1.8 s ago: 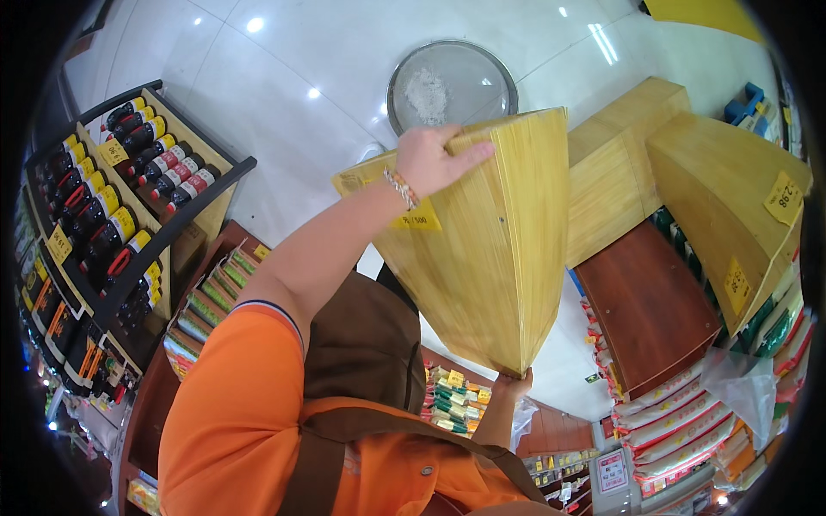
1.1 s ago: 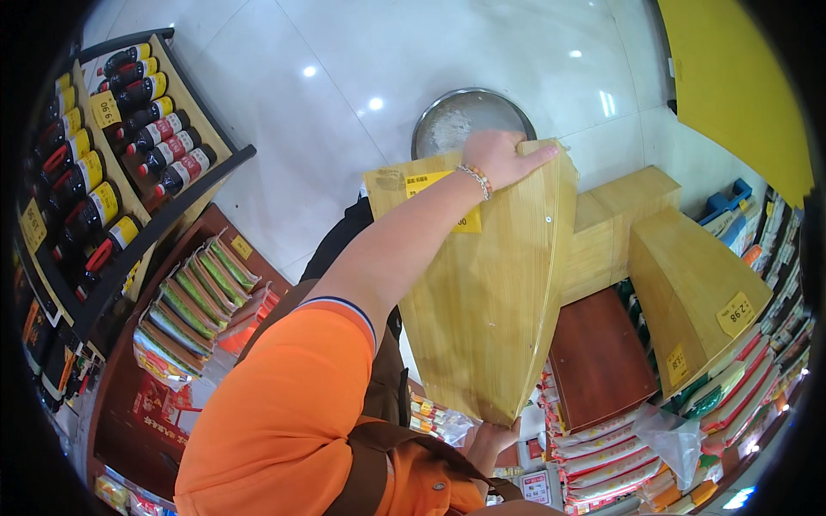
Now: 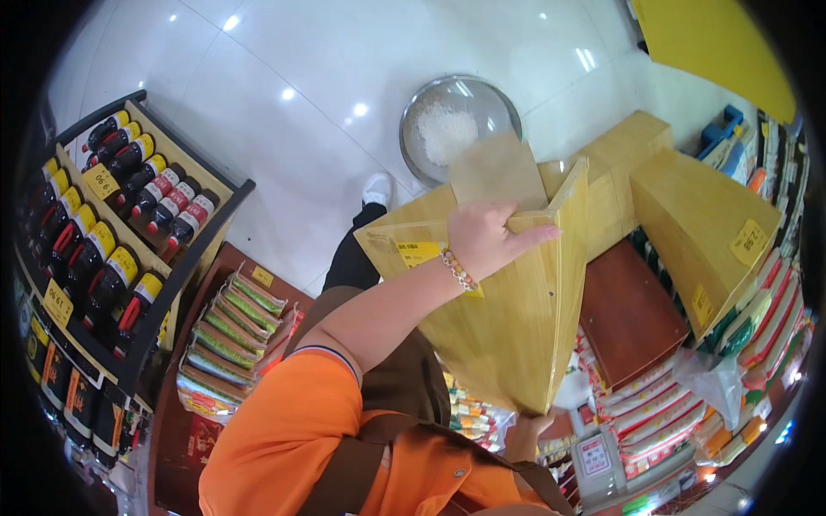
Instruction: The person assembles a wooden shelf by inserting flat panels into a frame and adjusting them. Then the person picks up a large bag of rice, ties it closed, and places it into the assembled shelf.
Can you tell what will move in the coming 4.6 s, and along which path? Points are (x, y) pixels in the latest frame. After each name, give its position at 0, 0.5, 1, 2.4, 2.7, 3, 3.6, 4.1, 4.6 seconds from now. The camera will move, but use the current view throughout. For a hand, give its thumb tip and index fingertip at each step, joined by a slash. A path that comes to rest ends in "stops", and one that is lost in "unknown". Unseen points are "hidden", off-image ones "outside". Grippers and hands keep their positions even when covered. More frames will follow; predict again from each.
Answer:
tapered wooden bin: (497, 297) (479, 264) (474, 304) (477, 256) (478, 252) (482, 242) (477, 233) (477, 239) (486, 244)
left hand: (553, 238)/(505, 231) (547, 265)/(505, 254) (545, 416)/(546, 408) (400, 143)/(401, 147) (394, 137)/(397, 136) (413, 130)/(409, 131) (389, 130)/(391, 136) (414, 163)/(413, 166) (600, 376)/(598, 365)
right hand: (553, 399)/(549, 387) (530, 373)/(525, 366) (524, 378)/(518, 369) (554, 396)/(550, 385) (552, 393)/(548, 383) (554, 372)/(550, 368) (555, 366)/(544, 374) (539, 372)/(529, 374) (526, 372)/(523, 362)

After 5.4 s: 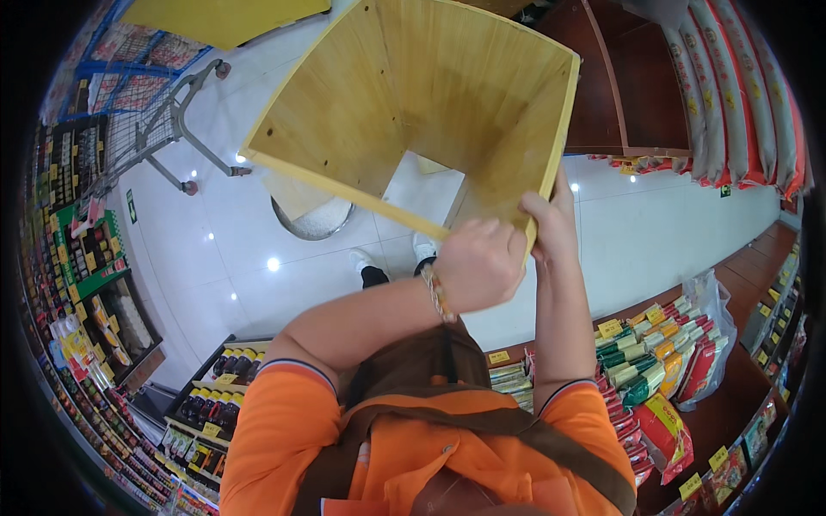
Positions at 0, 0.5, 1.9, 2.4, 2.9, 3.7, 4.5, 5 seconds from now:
tapered wooden bin: (426, 129) (448, 145) (490, 99) (495, 69) stops
larger plywood panel: (294, 195) (294, 195) (294, 195) (294, 195) (294, 195) (292, 200) (277, 292) (250, 371)
smaller plywood panel: (318, 159) (318, 159) (318, 159) (318, 159) (318, 159) (311, 169) (300, 265) (264, 343)
left hand: (517, 261)/(511, 252) (355, 121)/(327, 87) (390, 83)/(368, 78) (342, 204)/(357, 211) (353, 317)/(347, 320) (340, 299)/(331, 300) (290, 294)/(304, 277) (248, 338)/(248, 320)
right hand: (522, 199)/(536, 148) (558, 227)/(570, 179) (589, 88)/(590, 62) (379, 274)/(359, 262) (349, 211)/(351, 194) (310, 174)/(307, 164) (272, 267)/(261, 262) (276, 360)/(242, 356)

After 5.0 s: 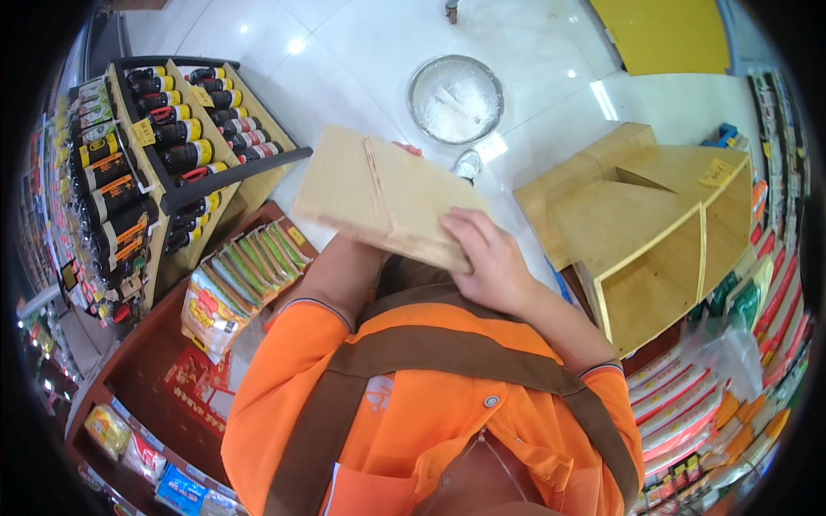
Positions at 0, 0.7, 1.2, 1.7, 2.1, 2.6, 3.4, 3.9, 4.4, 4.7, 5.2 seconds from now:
larger plywood panel: (351, 187) (433, 253) (534, 272) (589, 220) (586, 201) (566, 209) (498, 249) (502, 257) (499, 256) (503, 252) (558, 234)
smaller plywood panel: (426, 206) (429, 330) (604, 292) (650, 301) (642, 284) (633, 279) (574, 219) (560, 215) (562, 215) (573, 225) (602, 243)
left hand: (370, 151)/(396, 146) (340, 229)/(375, 216) (478, 242)/(493, 234) (597, 243)/(602, 226) (611, 237)/(614, 218) (574, 245)/(582, 226) (532, 279)/(525, 251) (564, 274)/(552, 242) (563, 271)/(553, 239) (562, 269)/(552, 240) (587, 257)/(581, 241)
right hand: (463, 260)/(449, 223) (489, 314)/(533, 261) (590, 337)/(596, 308) (663, 316)/(658, 307) (661, 308)/(657, 298) (652, 296)/(649, 292) (594, 237)/(591, 233) (580, 233)/(577, 228) (583, 230)/(578, 232) (591, 241)/(587, 244) (621, 254)/(619, 256)

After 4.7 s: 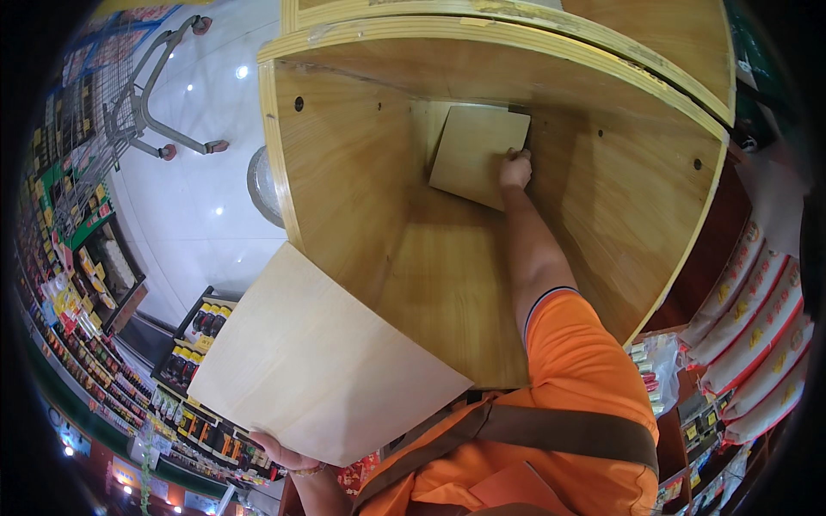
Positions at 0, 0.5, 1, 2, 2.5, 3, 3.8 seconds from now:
larger plywood panel: (323, 361) (319, 338) (338, 365) (314, 350) (325, 326) (407, 307) (467, 232)
smaller plywood panel: (478, 155) (492, 169) (631, 305) (443, 340) (648, 375) (660, 360) (642, 344)
left hand: (251, 434)/(260, 393) (248, 420)/(266, 383) (241, 382)/(275, 343) (318, 364)/(357, 335) (221, 364)/(258, 322) (294, 313)/(338, 266) (411, 201)/(423, 191)
right hand: (512, 149)/(517, 153) (527, 153)/(534, 153) (732, 321)/(719, 296) (558, 330)/(557, 304) (688, 430)/(700, 412) (680, 420)/(684, 408) (666, 402)/(671, 392)

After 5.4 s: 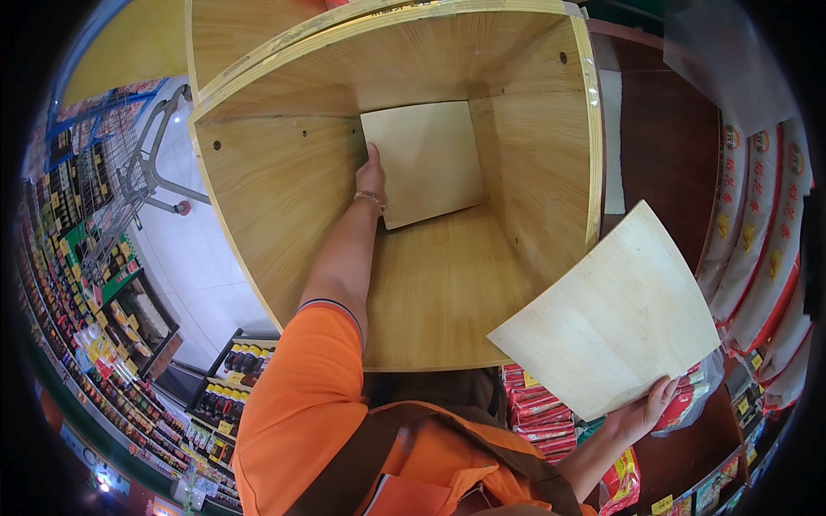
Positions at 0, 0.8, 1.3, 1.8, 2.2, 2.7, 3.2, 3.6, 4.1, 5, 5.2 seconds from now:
larger plywood panel: (423, 163) (425, 168) (425, 170) (407, 182) (306, 213) (186, 316) (220, 331) (239, 349) (252, 356) (264, 373) (260, 368)
smaller plywood panel: (613, 316) (612, 308) (609, 307) (618, 302) (651, 309) (627, 287) (611, 269) (505, 215) (430, 169) (432, 157) (433, 155)
left hand: (372, 142)/(383, 159) (360, 148)/(379, 165) (362, 152)/(381, 164) (340, 160)/(360, 175) (180, 267)/(213, 233) (147, 359)/(162, 323) (182, 362)/(200, 331) (206, 372)/(221, 347) (223, 377)/(237, 352) (241, 371)/(252, 351) (241, 365)/(254, 358)
right hand: (665, 382)/(674, 364) (663, 376)/(672, 358) (662, 375)/(670, 357) (670, 375)/(678, 360) (693, 375)/(699, 361) (695, 343)/(697, 322) (686, 324)/(694, 298) (583, 225)/(585, 202) (480, 138)/(478, 135) (472, 133)/(473, 131) (472, 133)/(473, 132)

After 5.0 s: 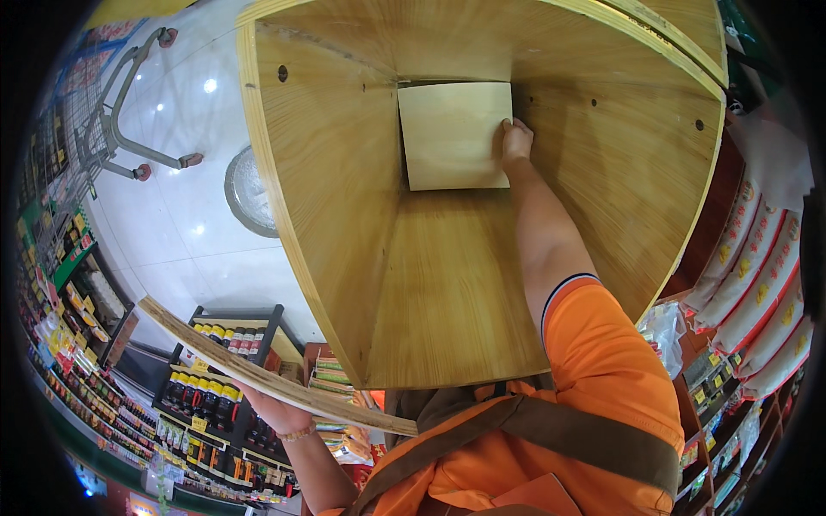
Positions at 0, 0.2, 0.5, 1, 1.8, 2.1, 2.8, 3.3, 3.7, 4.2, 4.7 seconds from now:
larger plywood panel: (265, 381) (265, 379) (254, 384) (256, 385) (230, 368) (234, 364) (236, 366) (232, 372) (234, 365) (243, 370) (253, 374)
smaller plywood panel: (456, 135) (454, 133) (450, 131) (448, 131) (438, 129) (440, 128) stops
left hand: (237, 382)/(247, 355) (240, 376)/(257, 368) (252, 372)/(264, 372) (257, 370)/(265, 370) (236, 359)/(250, 368) (237, 357)/(252, 363) (235, 357)/(253, 362) (241, 360)/(253, 366) (245, 358)/(256, 361) stops
right hand: (506, 119)/(504, 116) (503, 118)/(501, 116) (498, 117)/(493, 115) (496, 112)/(490, 112) (493, 114)/(493, 115) (490, 115)/(493, 118) (472, 124)/(496, 122) (456, 127)/(446, 95) (455, 130)/(452, 95) (466, 105)/(499, 96) (473, 101)/(501, 99)

